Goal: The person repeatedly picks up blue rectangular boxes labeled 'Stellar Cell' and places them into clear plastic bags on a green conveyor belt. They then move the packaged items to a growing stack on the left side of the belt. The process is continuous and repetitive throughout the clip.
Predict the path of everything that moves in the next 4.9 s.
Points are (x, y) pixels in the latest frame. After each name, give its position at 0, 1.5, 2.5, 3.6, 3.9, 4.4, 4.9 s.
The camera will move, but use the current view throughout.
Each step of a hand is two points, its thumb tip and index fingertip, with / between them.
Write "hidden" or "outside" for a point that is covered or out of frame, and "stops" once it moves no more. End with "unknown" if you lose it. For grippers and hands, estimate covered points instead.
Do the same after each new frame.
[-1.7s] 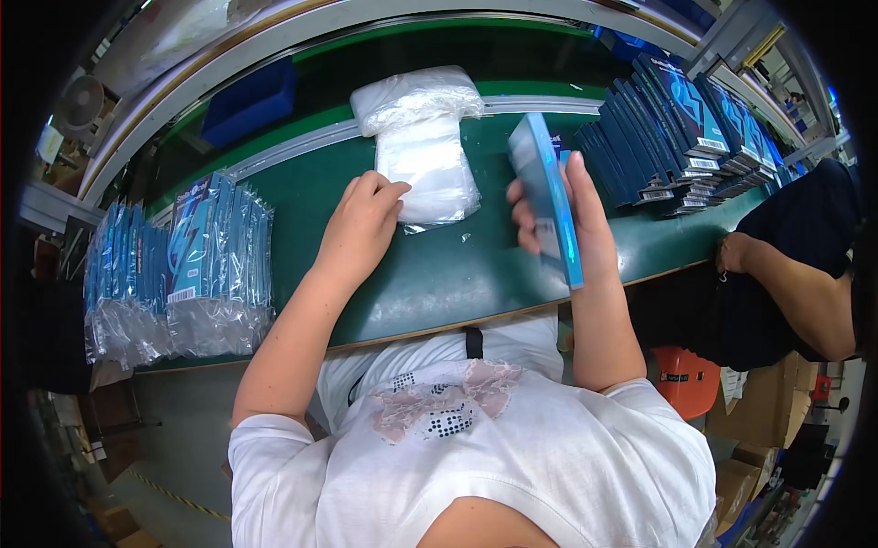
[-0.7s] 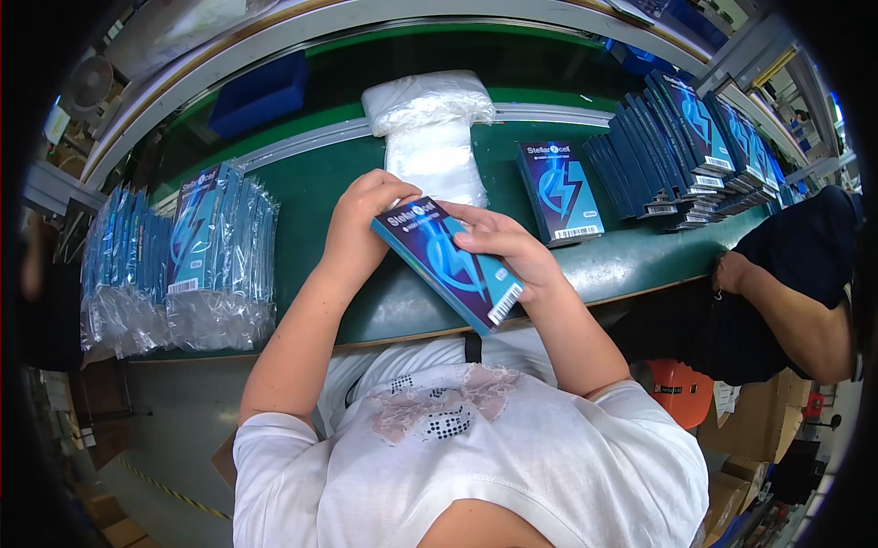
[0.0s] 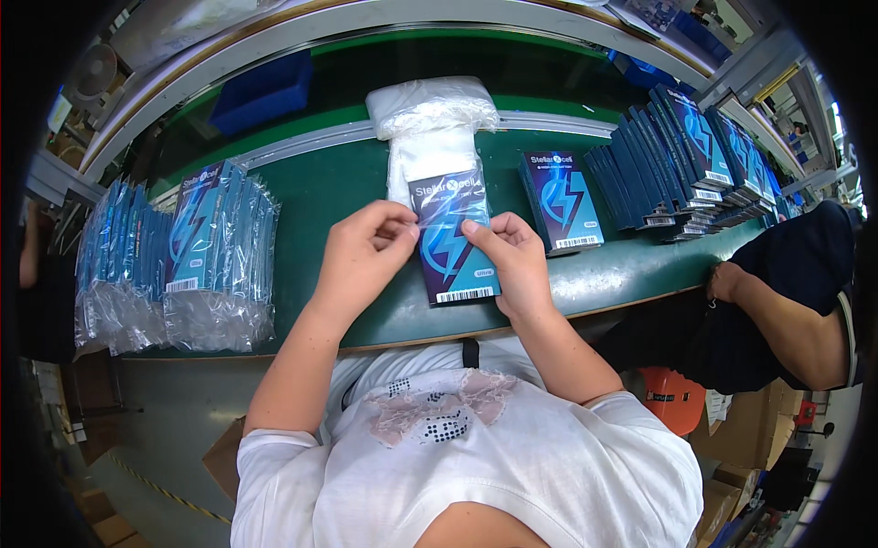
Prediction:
blue Stellar Cell box: (454, 237) (196, 203) (156, 211) hidden hidden hidden hidden
blue Stellar Cell box: (564, 200) (564, 200) (564, 200) (556, 204) (459, 289) (458, 263) (425, 256)
clear plastic bag: (439, 185) (200, 229) (164, 232) hidden hidden hidden hidden
clear plastic bag: hidden hidden hidden (436, 185) (442, 177) (437, 171) (407, 201)
stack of bagged blue boxes: (178, 263) (178, 263) (151, 266) stops
left hand: (412, 233)/(412, 225) (219, 237)/(197, 196) (193, 236)/(155, 207) (406, 215)/(423, 202) (408, 217)/(418, 202) (397, 229)/(400, 220) (406, 238)/(413, 221)
right hand: (469, 227)/(474, 224) (325, 287)/(329, 234) (203, 234)/(208, 251) (564, 182)/(566, 155) (481, 264)/(447, 238) (468, 242)/(462, 217) (437, 266)/(446, 258)

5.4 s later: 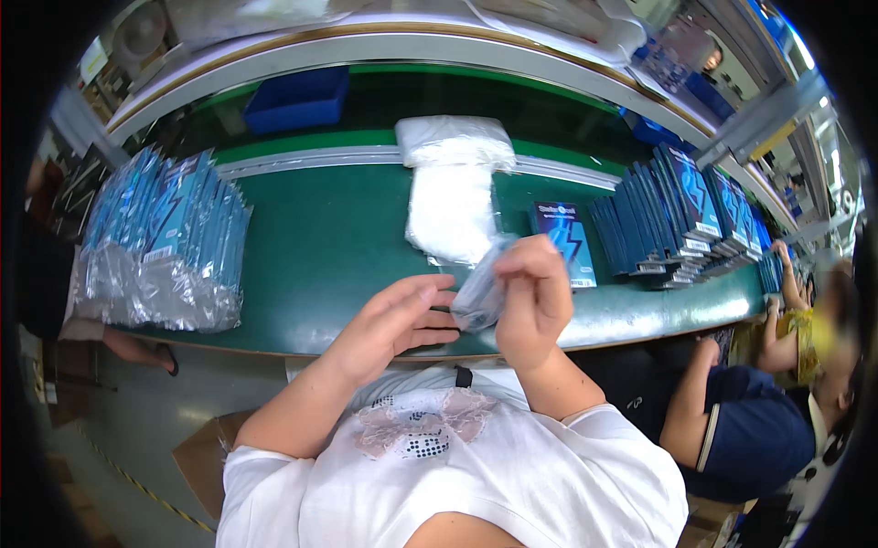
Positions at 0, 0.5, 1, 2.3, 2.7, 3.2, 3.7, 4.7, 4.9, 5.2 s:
blue Stellar Cell box: (483, 285) (185, 176) hidden hidden hidden hidden hidden hidden hidden hidden
blue Stellar Cell box: (567, 244) (567, 244) (567, 244) (479, 322) (462, 295) (423, 242) (431, 274) hidden hidden hidden
blue Stellar Cell box: hidden hidden hidden (562, 248) (562, 248) (562, 248) (562, 248) (553, 241) (538, 250) (554, 275)
clear plastic bag: (483, 285) (182, 182) hidden hidden hidden hidden hidden hidden hidden hidden
clear plastic bag: (453, 216) (453, 216) (453, 216) (463, 221) (468, 241) (446, 237) (461, 272) hidden hidden hidden
left hand: (429, 290)/(456, 285) (171, 222)/(159, 173) (185, 208)/(173, 178) (428, 270)/(433, 254) (418, 290)/(415, 259) (417, 290)/(429, 265) (384, 300)/(401, 263) (371, 245)/(380, 225) (418, 250)/(433, 241) (425, 242)/(439, 226)
right hand: (510, 269)/(499, 259) (424, 352)/(403, 313) (584, 229)/(584, 214) (493, 302)/(485, 275) (480, 287)/(489, 289) (446, 305)/(463, 226) (390, 397)/(360, 395) (528, 258)/(573, 222) (524, 263)/(558, 217) (567, 248)/(547, 228)

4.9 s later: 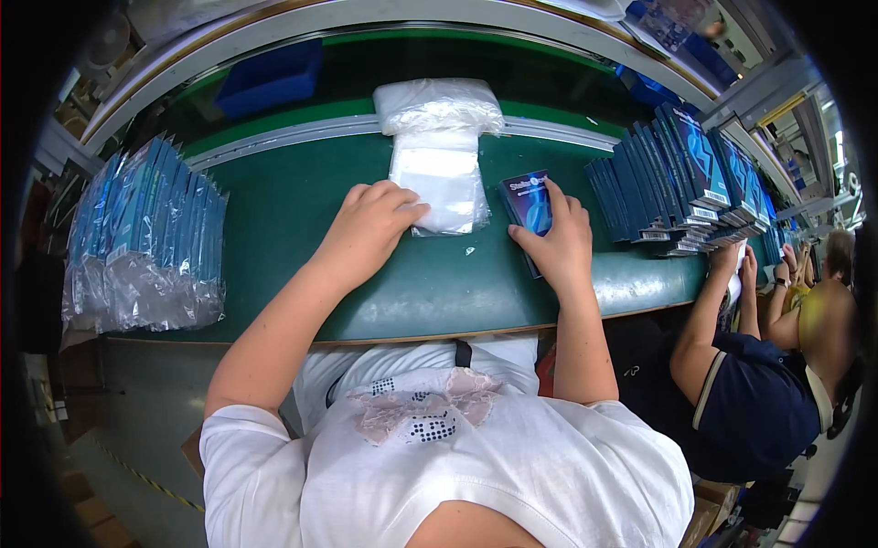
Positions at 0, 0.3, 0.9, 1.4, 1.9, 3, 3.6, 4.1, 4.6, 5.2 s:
blue Stellar Cell box: (532, 216) (549, 246) (455, 260) (464, 237) (450, 185) (96, 212) hidden hidden hidden hidden
blue Stellar Cell box: hidden (535, 223) (535, 223) (535, 223) (535, 223) (535, 223) (544, 226) (479, 285) (465, 283) (451, 236)
clear plastic bag: (439, 184) (441, 186) (450, 175) (469, 186) (446, 181) (102, 237) hidden hidden hidden hidden
clear plastic bag: hidden hidden hidden hidden hidden (438, 185) (438, 185) (443, 184) (441, 184) (445, 214)
left hand: (402, 224)/(418, 213) (408, 214)/(422, 197) (389, 195)/(390, 189) (406, 221)/(404, 195) (417, 243)/(430, 224) (141, 208)/(110, 188) (396, 217)/(413, 205) (411, 223)/(423, 209) (405, 220)/(410, 207) (441, 222)/(440, 200)
right hand: (518, 231)/(553, 181) (563, 216)/(541, 194) (459, 242)/(441, 206) (460, 228)/(464, 240) (445, 272)/(507, 166) (503, 240)/(496, 230) (533, 229)/(561, 202) (501, 257)/(476, 236) (481, 259)/(460, 225) (463, 259)/(476, 232)

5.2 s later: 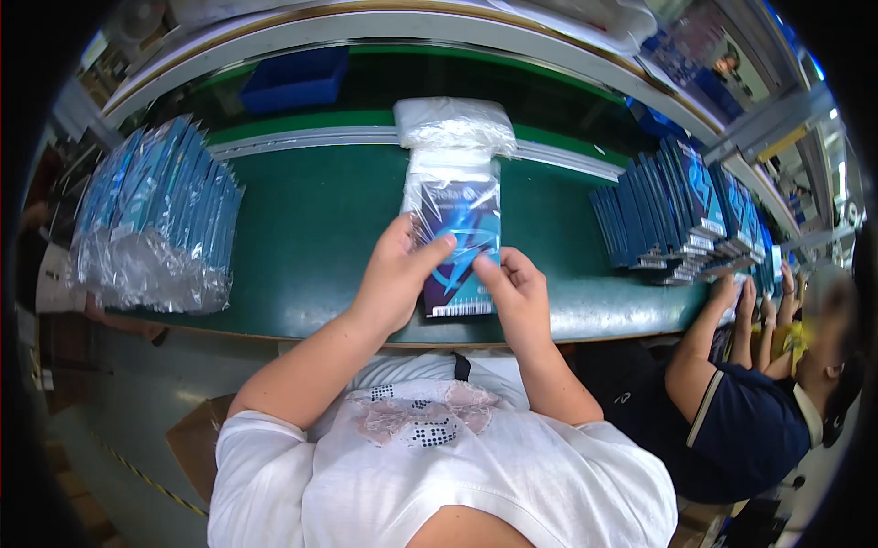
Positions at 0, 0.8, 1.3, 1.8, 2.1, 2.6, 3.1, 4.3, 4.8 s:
blue Stellar Cell box: (460, 248) (309, 177) (130, 170) (139, 163) stops
clear plastic bag: (456, 226) (303, 193) (131, 192) (138, 188) stops
left hand: (451, 234)/(451, 213) (298, 236)/(291, 171) (155, 167)/(141, 157) (165, 160)/(127, 148) (340, 272)/(327, 267) (324, 273)/(312, 293) (304, 262)/(290, 284) (300, 275)/(293, 290) (160, 175)/(154, 140)
right hand: (469, 271)/(482, 247) (414, 343)/(397, 297) (438, 298)/(427, 277) (453, 299)/(442, 280) (463, 295)/(454, 283) (478, 274)/(468, 269) (461, 276)/(447, 270) (473, 278)/(461, 275) (450, 266)/(438, 266)

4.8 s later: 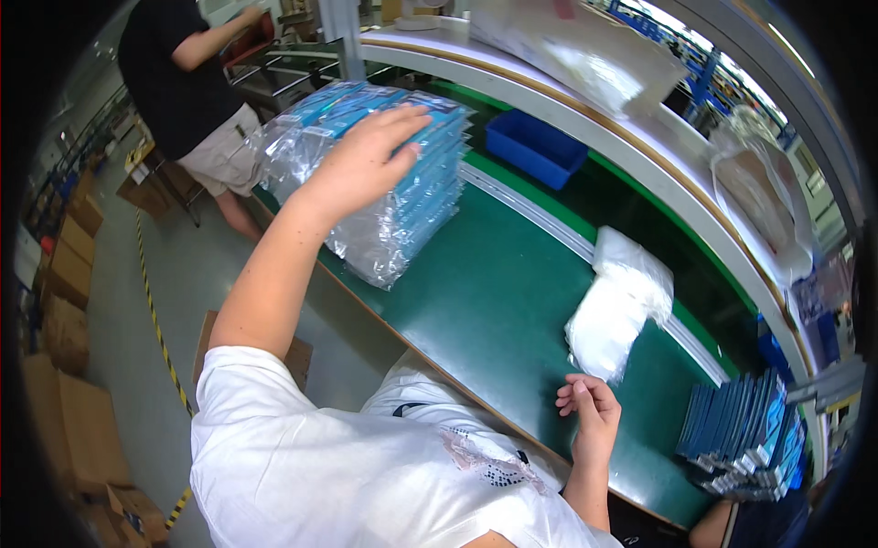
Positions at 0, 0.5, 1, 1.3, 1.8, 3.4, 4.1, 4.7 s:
blue Stellar Cell box: (423, 116) (423, 116) (408, 130) (408, 132) (416, 141) (413, 128) (392, 116) (370, 106)
clear plastic bag: (412, 132) (412, 132) (391, 149) (392, 149) (399, 158) (398, 146) (378, 133) (356, 120)
stack of bagged blue boxes: (364, 175) (364, 175) (365, 171) (366, 172) (373, 179) (376, 179) (366, 167) (341, 156)
left hand: (420, 150)/(429, 116) (277, 82)/(291, 100) (315, 83)/(348, 82) (323, 83)/(354, 80) (314, 81)/(350, 84) (288, 156)/(303, 161) (285, 150)/(301, 155) (268, 151)/(277, 156)
right hand: (578, 384)/(569, 378) (511, 201)/(508, 220) (479, 129)/(466, 141) (452, 130)/(442, 137) (463, 118)/(497, 148) (442, 170)/(434, 189) (420, 152)/(414, 170) (389, 139)/(387, 159)

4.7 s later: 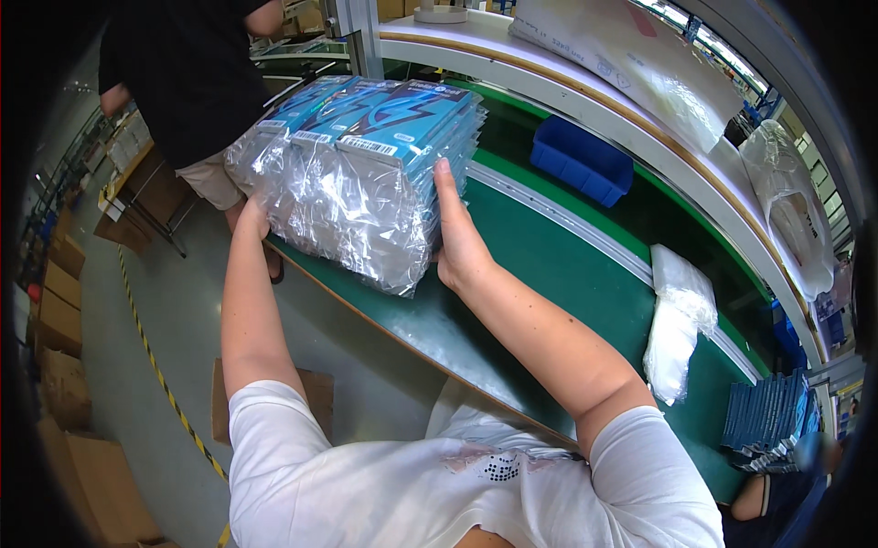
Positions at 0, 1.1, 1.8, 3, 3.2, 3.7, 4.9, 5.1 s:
blue Stellar Cell box: (407, 118) (361, 112) hidden hidden hidden hidden hidden hidden
clear plastic bag: (391, 137) (345, 128) hidden hidden hidden hidden hidden hidden
stack of bagged blue boxes: (357, 175) (324, 165) (396, 164) stops
stack of unbagged blue boxes: (764, 415) (764, 415) (764, 415) (764, 396) stops
left hand: (264, 175)/(274, 179) (229, 169)/(238, 172) (599, 326)/(605, 289) (692, 444)/(704, 409) (684, 448)/(701, 414) (679, 450)/(695, 424) (697, 442)/(704, 412) (704, 425)/(702, 396)
right hand: (446, 164)/(426, 180) (446, 217)/(437, 233) (713, 442)/(722, 452) (690, 429)/(725, 431) (716, 466)/(729, 456) (739, 482)/(742, 476) (771, 478)/(770, 463) (773, 455)/(770, 447)

